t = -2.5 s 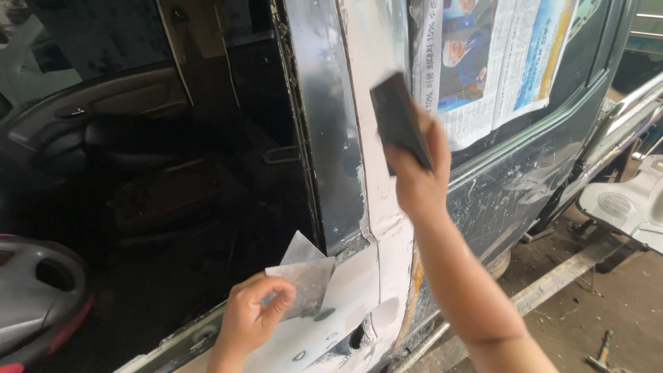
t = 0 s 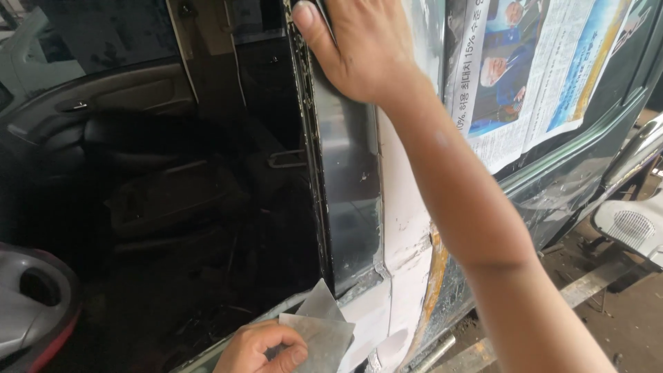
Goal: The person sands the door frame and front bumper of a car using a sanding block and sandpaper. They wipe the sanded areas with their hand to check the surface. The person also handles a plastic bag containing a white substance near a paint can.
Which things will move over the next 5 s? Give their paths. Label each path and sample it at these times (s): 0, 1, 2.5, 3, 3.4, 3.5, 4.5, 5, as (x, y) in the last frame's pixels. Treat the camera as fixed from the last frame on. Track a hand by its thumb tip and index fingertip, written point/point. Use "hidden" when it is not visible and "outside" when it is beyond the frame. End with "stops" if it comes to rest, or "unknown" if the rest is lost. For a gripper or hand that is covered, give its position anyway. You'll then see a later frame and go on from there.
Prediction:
dark sanding block with sandpaper: hidden (334, 131) (295, 31) (281, 33) (338, 126) (349, 144) (415, 250) (454, 287)
bunch of thin grey sheets: (319, 329) (310, 330) (310, 331) (310, 327) (309, 333) (303, 329) (390, 224) (426, 269)
left hand: (306, 349)/(302, 344) (299, 335)/(292, 336) (295, 346)/(291, 345) (299, 342)/(292, 341) (302, 344)/(293, 345) (296, 338)/(289, 338) (399, 250)/(389, 191) unknown
right hand: (303, 37)/outside (309, 172)/(325, 105) (280, 57)/outside (268, 29)/outside unknown

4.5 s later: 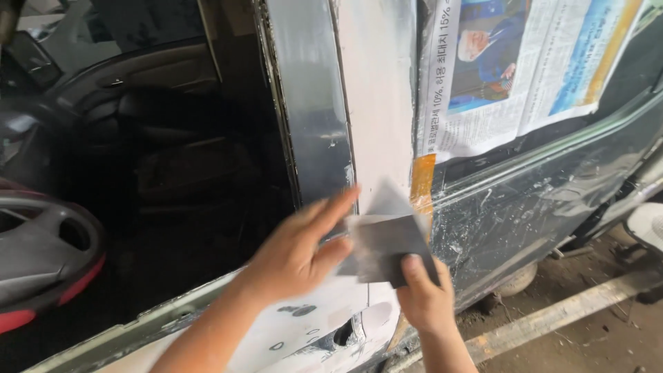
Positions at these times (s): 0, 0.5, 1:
dark sanding block with sandpaper: (396, 251) (433, 292) (438, 281)
bunch of thin grey sheets: (373, 223) (407, 271) (407, 259)
right hand: (415, 261)/(399, 253) (449, 293)/(428, 279) (455, 284)/(432, 273)

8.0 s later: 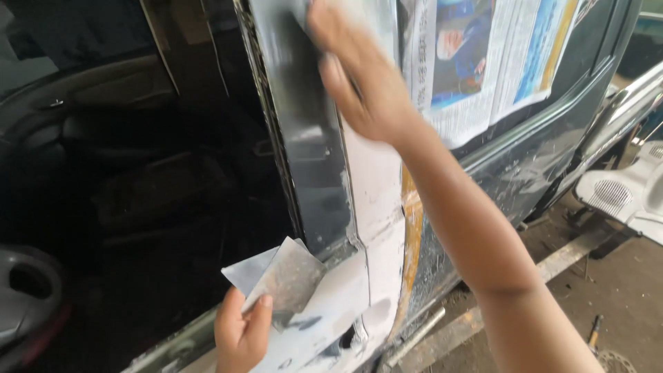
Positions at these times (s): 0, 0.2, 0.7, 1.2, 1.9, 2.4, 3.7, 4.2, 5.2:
dark sanding block with sandpaper: (334, 60) (376, 253) (443, 308) (437, 325) (460, 322) (464, 322) (417, 365) (394, 259) hidden
bunch of thin grey sheets: (278, 278) (283, 282) (421, 280) (414, 296) (448, 288) (452, 285) (381, 331) outside outside
left hand: (266, 300)/(263, 278) (273, 300)/(274, 284) (376, 246)/(377, 190) (386, 138)/(360, 77) unknown
right hand: (329, 69)/(318, 23) (400, 243)/(361, 224) (459, 309)/(436, 311) (453, 325)/(438, 331) (480, 325)/(460, 327) (485, 324)/(465, 327) (436, 354)/(410, 355) (394, 268)/(398, 236) (363, 232)/(351, 202)

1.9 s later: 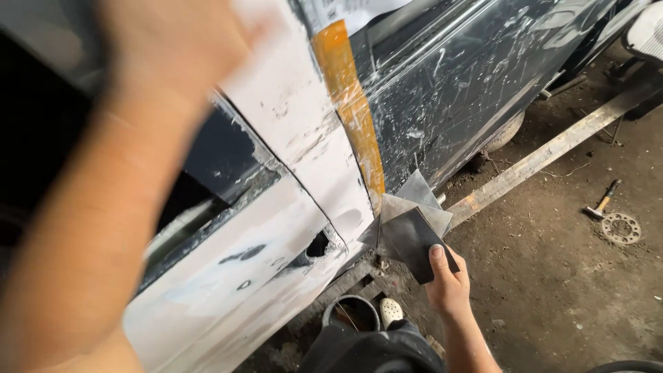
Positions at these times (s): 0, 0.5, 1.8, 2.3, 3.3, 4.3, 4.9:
dark sanding block with sandpaper: (418, 245) (423, 244) (358, 287) (323, 190) hidden (351, 304) (380, 224)
bunch of thin grey sheets: (412, 209) (419, 205) (323, 256) (276, 303) (273, 304) (322, 275) (355, 202)
right hand: (437, 249)/(418, 248) (444, 248)/(424, 248) (375, 281)/(356, 275) (325, 200)/(323, 164) (311, 148)/(287, 111) (357, 303)/(338, 288) (389, 224)/(376, 208)

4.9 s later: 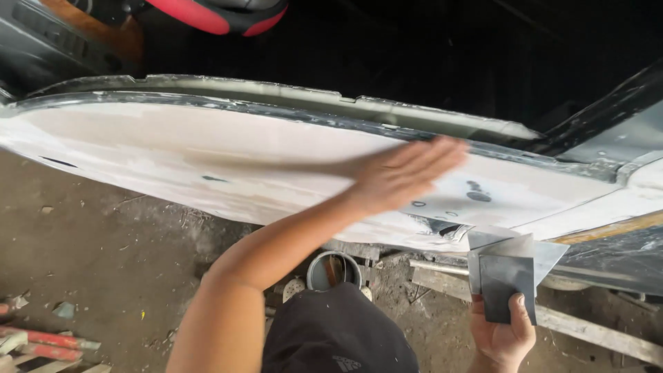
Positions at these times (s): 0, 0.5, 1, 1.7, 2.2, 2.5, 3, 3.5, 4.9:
dark sanding block with sandpaper: (508, 288) (516, 290) (475, 277) (457, 282) (438, 269) (376, 257) (320, 245) (104, 245) outside
bunch of thin grey sheets: (510, 252) (517, 250) (477, 238) (461, 246) (439, 232) (359, 227) (262, 226) (34, 333) outside
left hand: (424, 163)/(456, 157) (359, 151)/(309, 123) (135, 106)/(100, 103) unknown
right hand: (521, 299)/(516, 274) (523, 297)/(520, 268) (489, 286)/(488, 258) (460, 290)/(462, 271) (446, 277)/(443, 254) (390, 260)/(384, 246) (324, 243)/(322, 230) (114, 228)/(121, 219) outside

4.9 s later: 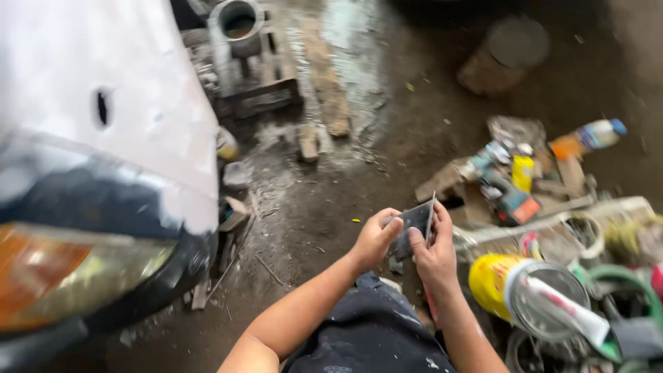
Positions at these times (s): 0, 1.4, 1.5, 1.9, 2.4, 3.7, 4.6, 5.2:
dark sanding block with sandpaper: (415, 227) (422, 230) (416, 250) (408, 236) (414, 208) (402, 205) (418, 222) (421, 233)
bunch of thin grey sheets: (398, 230) (419, 196) (416, 206) (407, 195) (400, 193) (382, 192) (355, 198) (396, 215)
left hand: (400, 222)/(405, 223) (419, 214)/(415, 194) (420, 215)/(411, 192) (404, 212)/(400, 188) (385, 224)/(396, 189) (365, 209)/(379, 177) (354, 208)/(359, 194) (395, 224)/(381, 203)
right hand: (406, 237)/(430, 204) (439, 238)/(413, 210) (434, 254)/(405, 227) (426, 233)/(403, 211) (420, 216)/(406, 187) (403, 227)/(386, 200) (417, 228)/(406, 203) (416, 238)/(405, 212)

